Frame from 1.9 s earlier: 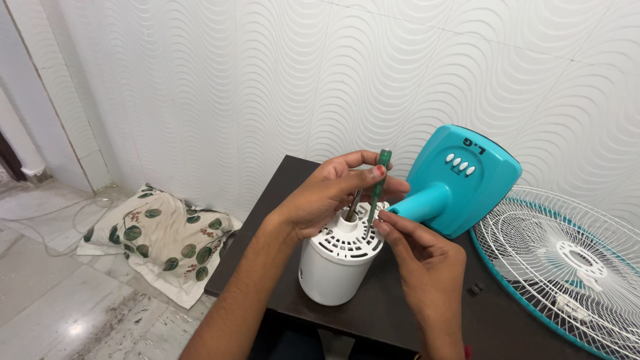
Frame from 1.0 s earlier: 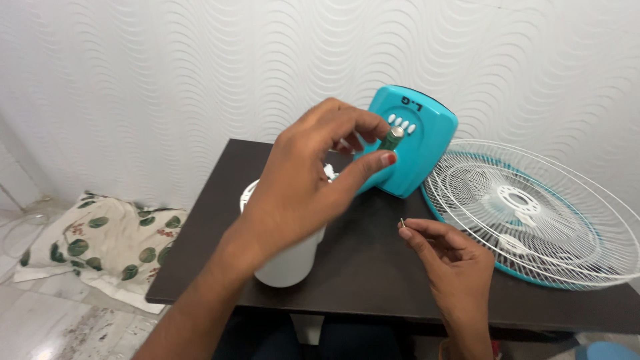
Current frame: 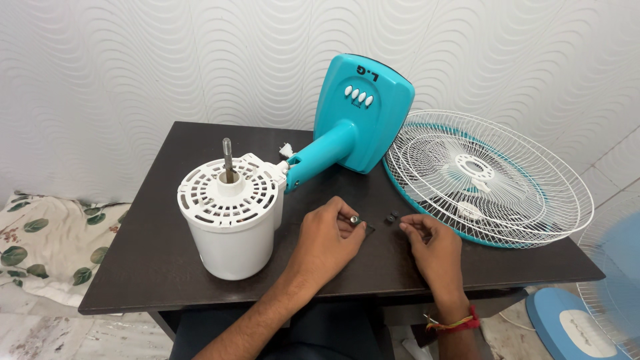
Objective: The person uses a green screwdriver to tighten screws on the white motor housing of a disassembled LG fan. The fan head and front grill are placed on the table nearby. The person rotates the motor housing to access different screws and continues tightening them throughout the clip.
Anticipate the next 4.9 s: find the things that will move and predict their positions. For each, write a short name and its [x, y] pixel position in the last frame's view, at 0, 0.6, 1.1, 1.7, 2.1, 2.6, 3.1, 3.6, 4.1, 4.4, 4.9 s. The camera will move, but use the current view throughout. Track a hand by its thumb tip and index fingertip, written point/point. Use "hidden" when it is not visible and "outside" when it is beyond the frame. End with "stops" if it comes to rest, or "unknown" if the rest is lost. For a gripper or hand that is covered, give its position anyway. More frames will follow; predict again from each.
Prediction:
green screwdriver: [356, 221] [353, 223] [378, 230] [397, 169] [438, 107] [385, 95] [352, 86] [329, 87] [355, 62] [374, 92] [347, 214]
teal fan body with white motor housing: [305, 166] [305, 166] [305, 166] [305, 166] [304, 166] [312, 163] [295, 157] [288, 162] [269, 167] [267, 171] [259, 169]
left hand: [363, 224]/[353, 220] [361, 227]/[351, 225] [377, 239]/[367, 228] [234, 207]/[183, 150] [244, 271]/[214, 164] [261, 264]/[219, 182] [312, 271]/[241, 210] [357, 276]/[276, 225] [348, 284]/[265, 218] [349, 287]/[263, 225] [367, 260]/[286, 225]
right hand: [404, 224]/[405, 218] [408, 232]/[409, 224] [388, 243]/[388, 216] [384, 181]/[376, 168] [428, 121]/[424, 117] [381, 105]/[378, 100] [347, 98]/[347, 93] [324, 96]/[323, 90] [351, 74]/[349, 60] [366, 76]/[360, 82] [310, 222]/[335, 205]

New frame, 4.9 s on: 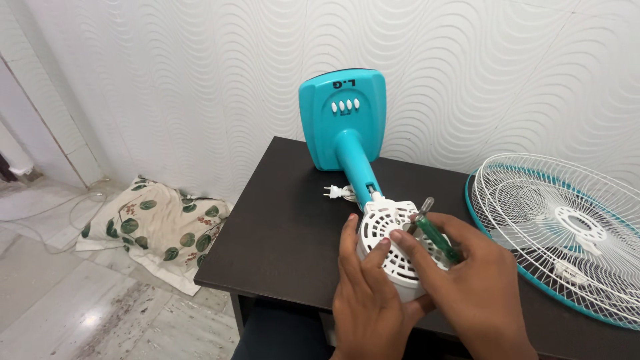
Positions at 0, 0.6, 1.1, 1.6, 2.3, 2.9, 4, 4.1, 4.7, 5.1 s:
green screwdriver: [435, 236] [441, 235] [442, 229] [450, 212] [506, 202] [481, 200] [474, 202] stops
teal fan body with white motor housing: [363, 180] [357, 184] [344, 191] [343, 189] [349, 188] stops
left hand: [449, 287]/[376, 236] [434, 299]/[397, 248] [444, 295]/[383, 242] [445, 279]/[375, 224] [391, 140]/[422, 157] [447, 160]/[476, 181] [462, 205]/[475, 218] [462, 206]/[478, 215] [462, 202]/[479, 212] [463, 210]/[472, 217]
right hand: [398, 237]/[422, 226] [415, 238]/[414, 218] [418, 239]/[412, 217] [429, 220]/[420, 190] [527, 185]/[512, 173] [496, 197]/[508, 161] [487, 176]/[495, 168] [487, 178]/[501, 163] [489, 175]/[489, 163] [492, 182]/[493, 161]

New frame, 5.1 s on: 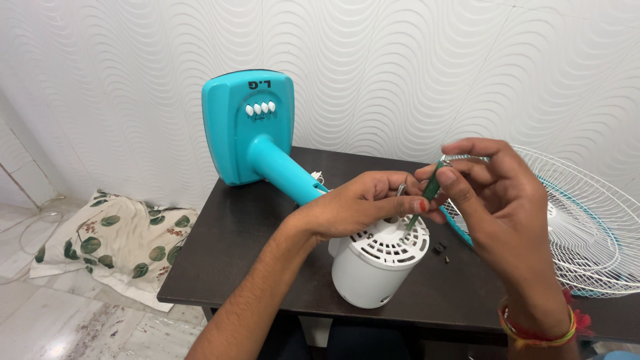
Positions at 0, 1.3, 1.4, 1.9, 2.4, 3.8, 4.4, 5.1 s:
green screwdriver: [430, 191] [424, 196] stops
left hand: [422, 202]/[432, 209] [419, 198]/[425, 214] [418, 198]/[420, 213] [419, 200]/[429, 201] [417, 202]/[426, 215] [417, 207]/[412, 209] [415, 201]/[429, 210] [416, 213]/[418, 208]
right hand: [447, 174]/[447, 153] [435, 169]/[442, 154] [434, 169]/[440, 155] [434, 173]/[428, 152] [441, 174]/[442, 159] [429, 178]/[433, 156] [435, 177]/[424, 156] [438, 172]/[434, 156]

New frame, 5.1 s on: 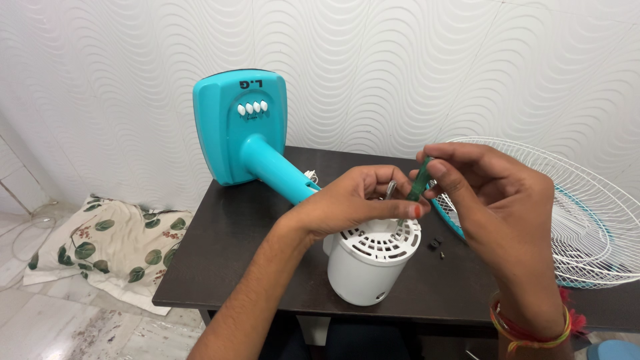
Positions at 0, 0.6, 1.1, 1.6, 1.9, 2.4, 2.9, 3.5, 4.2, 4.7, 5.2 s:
left hand: [413, 207]/[415, 202] [414, 206]/[411, 208] [410, 191]/[420, 203] [414, 206]/[414, 202] [411, 210]/[420, 202] [412, 201]/[418, 200] [409, 207]/[423, 202] [411, 201]/[420, 202] [412, 203]/[420, 202] [409, 195]/[421, 203] [410, 194]/[418, 199]
right hand: [434, 165]/[430, 149] [430, 165]/[435, 153] [439, 160]/[426, 151] [433, 171]/[432, 155] [448, 158]/[431, 146] [436, 165]/[428, 147] [431, 170]/[435, 137] [428, 171]/[429, 146] [425, 173]/[433, 149] [431, 171]/[429, 146] [431, 171]/[435, 145]

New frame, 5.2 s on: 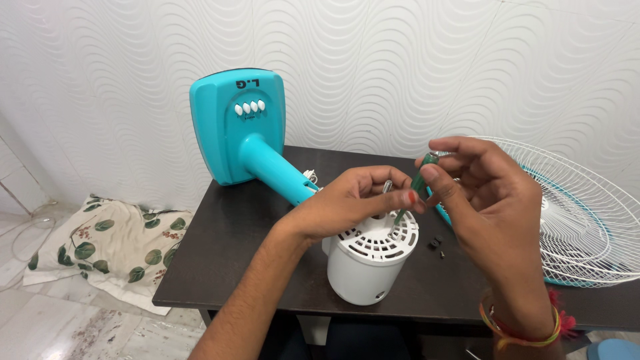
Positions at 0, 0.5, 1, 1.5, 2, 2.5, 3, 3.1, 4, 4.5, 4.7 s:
left hand: [409, 195]/[417, 199] [413, 199]/[419, 202] [409, 194]/[420, 204] [406, 192]/[422, 207] [412, 206]/[416, 204] [411, 204]/[418, 207] [412, 205]/[413, 216] [412, 206]/[416, 214] [410, 200]/[421, 204] [410, 203]/[417, 210] [410, 205]/[418, 210]
right hand: [430, 171]/[434, 146] [425, 172]/[432, 149] [431, 171]/[432, 150] [432, 172]/[433, 152] [427, 178]/[435, 159] [427, 173]/[437, 158] [430, 175]/[440, 162] stops

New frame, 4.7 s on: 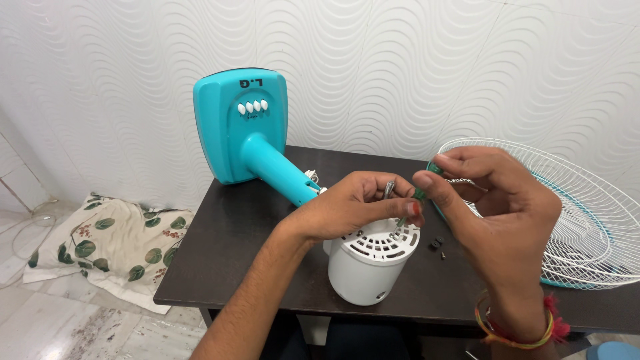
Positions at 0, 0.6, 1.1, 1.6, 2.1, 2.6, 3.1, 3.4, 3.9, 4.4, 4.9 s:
right hand: [430, 179]/[443, 162] [439, 166]/[430, 152] [428, 178]/[432, 147] [430, 174]/[434, 147] [429, 175]/[435, 151] [427, 175]/[435, 150] [421, 177]/[431, 152] [425, 171]/[427, 148] [430, 171]/[433, 151] [432, 173]/[437, 152] [432, 170]/[442, 152]

